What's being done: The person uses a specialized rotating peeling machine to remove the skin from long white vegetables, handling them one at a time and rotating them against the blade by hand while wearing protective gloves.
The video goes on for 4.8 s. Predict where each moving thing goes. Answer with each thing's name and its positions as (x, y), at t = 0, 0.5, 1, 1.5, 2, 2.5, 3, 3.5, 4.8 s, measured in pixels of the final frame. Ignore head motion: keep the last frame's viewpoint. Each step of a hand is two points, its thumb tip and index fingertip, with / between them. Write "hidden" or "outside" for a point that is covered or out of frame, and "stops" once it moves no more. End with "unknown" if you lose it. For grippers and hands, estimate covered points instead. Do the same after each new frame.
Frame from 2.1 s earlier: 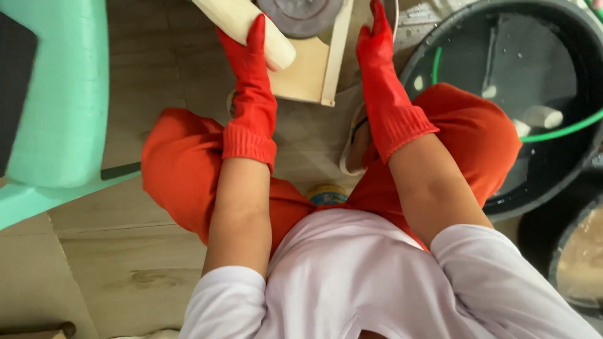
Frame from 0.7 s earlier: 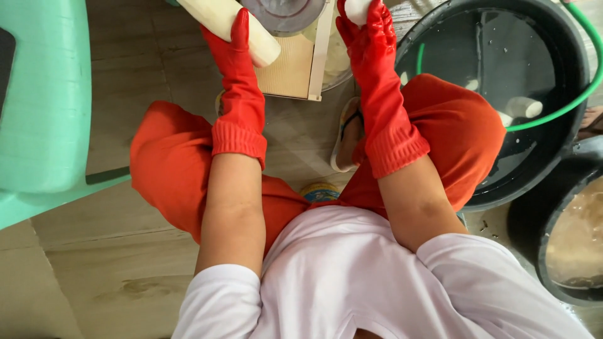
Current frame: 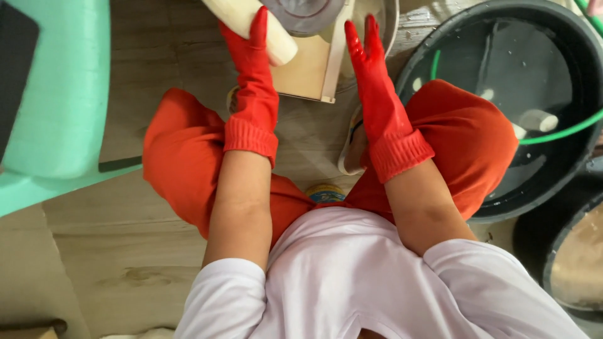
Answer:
long peeled white vegetable: (251, 21) (280, 35) (289, 65) (297, 60) (299, 9) (307, 27) (299, 58) (302, 53) (296, 20)
cream slicer with round grey disc: (305, 28) (323, 31) (313, 32) (310, 32) (319, 36) (331, 28) (314, 28) (315, 25) (323, 20)
left hand: (262, 14)/(225, 10) (316, 46)/(255, 26) (321, 74)/(278, 41) (327, 59)/(294, 32) (334, 9)/outside (339, 26)/(296, 3) (331, 59)/(292, 27) (334, 53)/(296, 25) (332, 21)/outside
right hand: (348, 27)/(372, 13) (337, 39)/(366, 25) (330, 22)/(369, 10) (331, 29)/(371, 8) (332, 26)/(375, 9) (337, 27)/(379, 9) (341, 33)/(352, 2) (340, 53)/(333, 21) (352, 77)/(330, 26)

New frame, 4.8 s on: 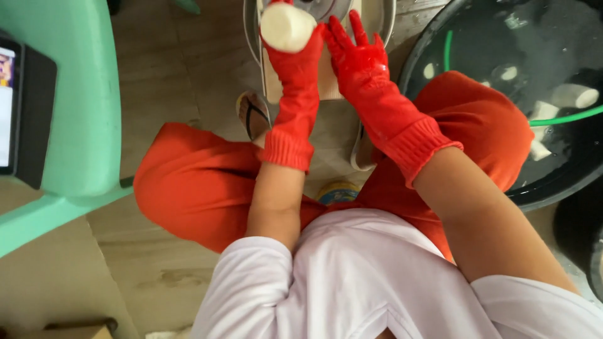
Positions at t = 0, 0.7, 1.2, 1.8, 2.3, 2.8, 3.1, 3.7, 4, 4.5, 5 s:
long peeled white vegetable: (287, 27) (288, 6) (285, 26) (287, 16) (289, 44) (292, 11) (287, 14) (286, 11) (282, 29) (287, 60) (284, 51)
cream slicer with round grey disc: (318, 21) (327, 26) (317, 19) (322, 13) (314, 24) (326, 18) (320, 13) (321, 36) (314, 21) (300, 26) (302, 20)
left hand: (324, 23)/(273, 7) outside (321, 24)/(267, 16) (323, 14)/(266, 9) (324, 40)/(274, 23) (329, 8)/outside (322, 16)/(271, 3) (319, 9)/outside (321, 25)/(268, 11) (319, 58)/(276, 37) (317, 51)/(271, 30)
right hand: (351, 78)/(323, 28) (354, 78)/(324, 28) (345, 67)/(322, 27) (353, 71)/(322, 29) (335, 59)/(325, 28) (350, 62)/(326, 20) (336, 55)/(324, 24) (333, 56)/(320, 25) stops

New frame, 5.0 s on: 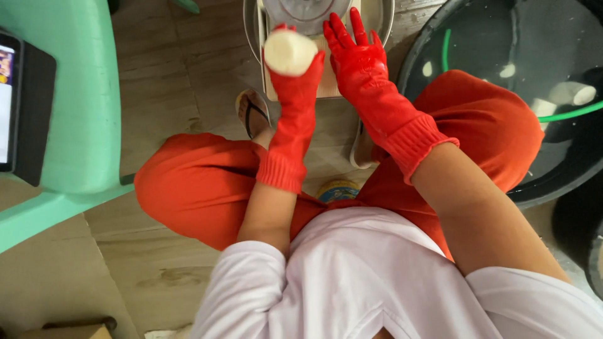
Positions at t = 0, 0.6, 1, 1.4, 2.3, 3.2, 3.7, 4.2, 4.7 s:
long peeled white vegetable: (290, 53) (290, 49) (285, 2) (287, 37) (297, 25) (296, 15) (298, 14) (297, 35) (296, 63)
cream slicer with round grey disc: (308, 21) (305, 19) (318, 29) (310, 16) (314, 59) (319, 55) (324, 50) (322, 32) (309, 33)
left hand: (324, 52)/(277, 32) (324, 50)/(274, 31) outside (321, 33)/(270, 23) (329, 33)/outside (325, 2)/outside (328, 7)/outside (326, 33)/(282, 11) (324, 56)/(291, 32)

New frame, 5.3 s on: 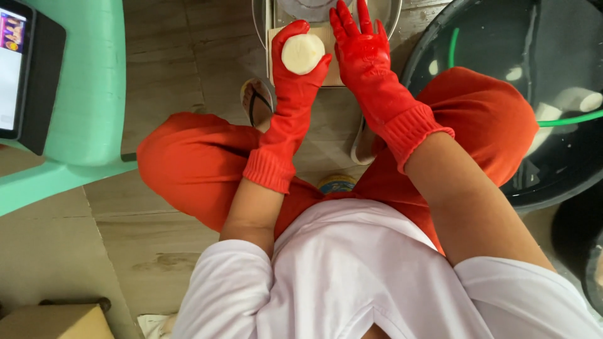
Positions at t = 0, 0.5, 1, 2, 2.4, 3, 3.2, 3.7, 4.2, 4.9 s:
long peeled white vegetable: (302, 54) (304, 15) outside (304, 46) (305, 26) outside (300, 46) (302, 10) outside outside
cream slicer with round grey disc: (316, 17) (330, 40) (327, 34) (317, 15) (329, 42) (331, 38) (315, 16) (331, 44) (328, 37) (328, 37)
left hand: (330, 54)/(301, 25) (333, 14)/outside outside (330, 42)/(299, 14) unknown
right hand: (339, 45)/(332, 10) (340, 43)/(331, 10) (343, 45)/(333, 17) (342, 47)/(331, 11) (341, 41)/(331, 13) (342, 40)/(333, 13) (338, 42)/(332, 10) (343, 45)/(331, 18) (344, 49)/(332, 17) (353, 55)/(333, 22)

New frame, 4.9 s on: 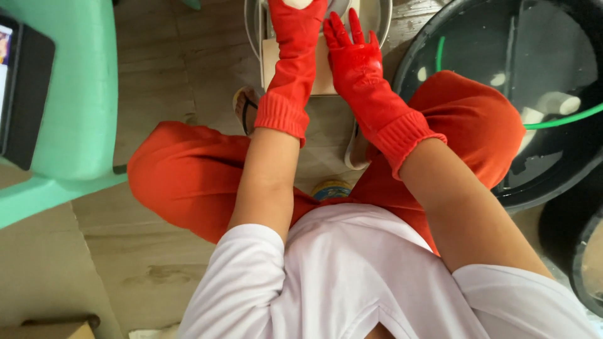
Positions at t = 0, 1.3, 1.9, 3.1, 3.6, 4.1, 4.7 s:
long peeled white vegetable: (298, 3) (266, 26) (268, 31) (272, 9) (267, 6) (259, 2) (259, 2)
cream slicer with round grey disc: (321, 42) (306, 35) (296, 18) stops
left hand: outside (297, 22)/(247, 6) (303, 35)/(264, 11) (304, 18)/outside unknown
right hand: (347, 59)/(326, 27) (339, 36)/(341, 29) (305, 11)/outside outside (375, 13)/(354, 3) outside outside

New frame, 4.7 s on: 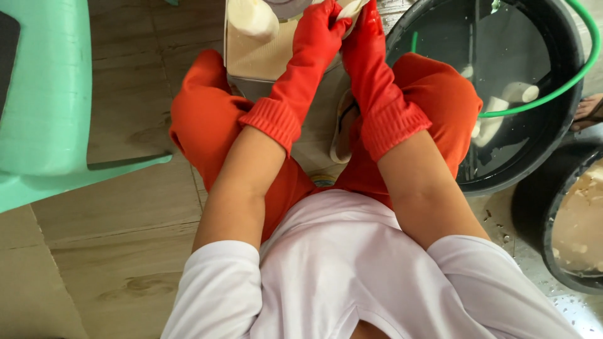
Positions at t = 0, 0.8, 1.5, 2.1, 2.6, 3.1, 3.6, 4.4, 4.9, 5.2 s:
handful of white vegetable slices: (351, 11) (346, 22) (335, 12) (340, 6) (341, 3) (340, 1) (345, 8) (361, 4) hidden hidden
left hand: (348, 21)/(341, 22) (339, 15)/(338, 18) (333, 13)/(332, 20) (333, 8)/(334, 14) (336, 5)/(339, 9) (336, 13)/(341, 4) outside (342, 24)/(349, 14) unknown
right hand: outside/(351, 2) (362, 11)/(352, 3) (340, 5)/outside (341, 2)/outside (337, 8)/(325, 0) (338, 4)/outside outside (360, 1)/(368, 6) outside (299, 41)/(331, 4)

